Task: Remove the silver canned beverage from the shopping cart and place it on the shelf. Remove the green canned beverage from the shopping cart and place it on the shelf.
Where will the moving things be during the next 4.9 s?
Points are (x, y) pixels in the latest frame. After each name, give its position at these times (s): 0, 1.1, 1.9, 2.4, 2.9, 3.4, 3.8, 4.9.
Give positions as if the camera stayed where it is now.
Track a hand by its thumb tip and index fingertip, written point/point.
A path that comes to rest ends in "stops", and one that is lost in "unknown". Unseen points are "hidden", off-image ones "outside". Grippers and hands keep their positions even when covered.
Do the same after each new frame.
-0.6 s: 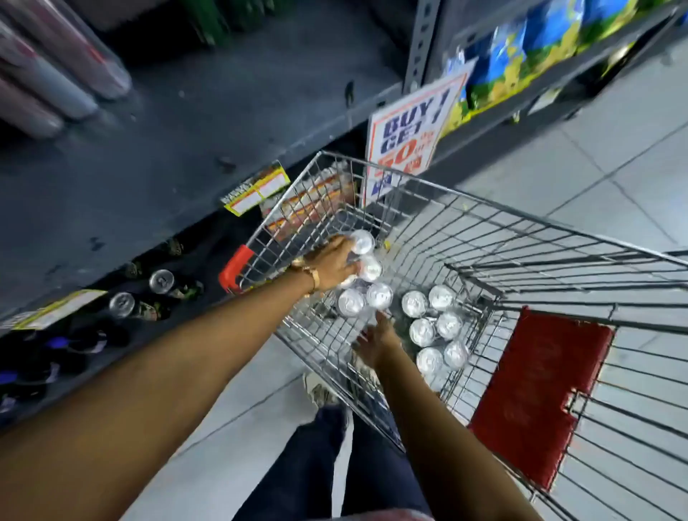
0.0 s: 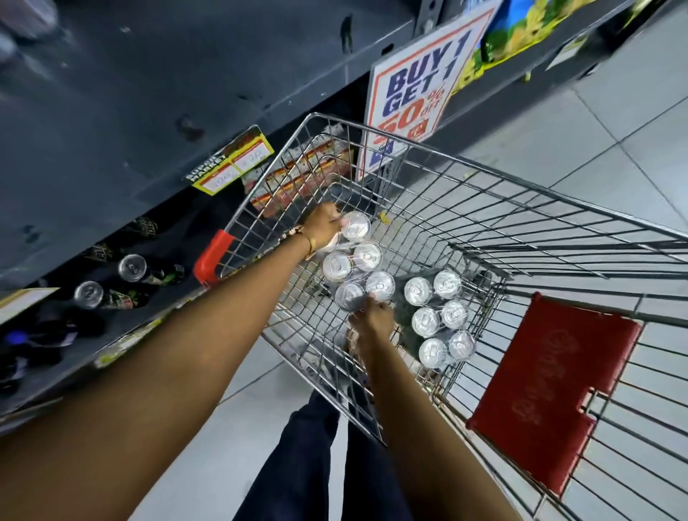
six-pack of silver cans: (355, 264) (199, 116) (131, 108) (98, 125) stops
six-pack of green cans: (434, 319) (434, 319) (434, 319) (434, 319) (435, 323) (427, 297) (409, 153) (317, 2)
left hand: (341, 221)/(335, 226) outside outside (389, 249)/(387, 239) (431, 290)/(425, 285) (399, 269)/(396, 270) (339, 97)/(314, 146) outside
right hand: (364, 296)/(356, 302) outside/(207, 27) (111, 17)/(126, 68) (424, 324)/(423, 322) (449, 350)/(435, 359) (460, 311)/(454, 326) (489, 114)/(491, 172) outside

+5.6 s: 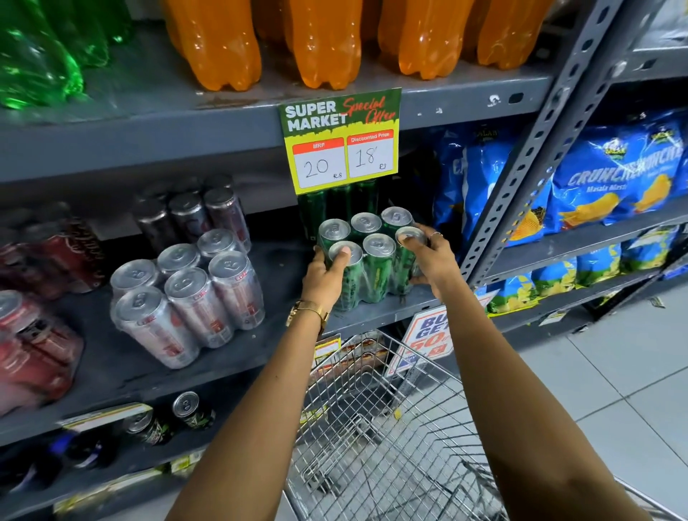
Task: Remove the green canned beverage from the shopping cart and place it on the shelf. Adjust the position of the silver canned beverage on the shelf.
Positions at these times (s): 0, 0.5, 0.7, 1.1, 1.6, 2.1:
six-pack of silver cans: (189, 300) (189, 300) (189, 300) (216, 291) (229, 287) (230, 288)
left hand: (347, 246)/(329, 242) (337, 252)/(311, 250) (264, 270)/(259, 256) (138, 309)/(113, 300) (148, 285)/(135, 270) (145, 290)/(132, 276)
right hand: (402, 235)/(410, 227) (403, 241)/(424, 231) (339, 258)/(356, 239) (213, 264)/(228, 248) (224, 270)/(253, 253) (225, 269)/(253, 250)

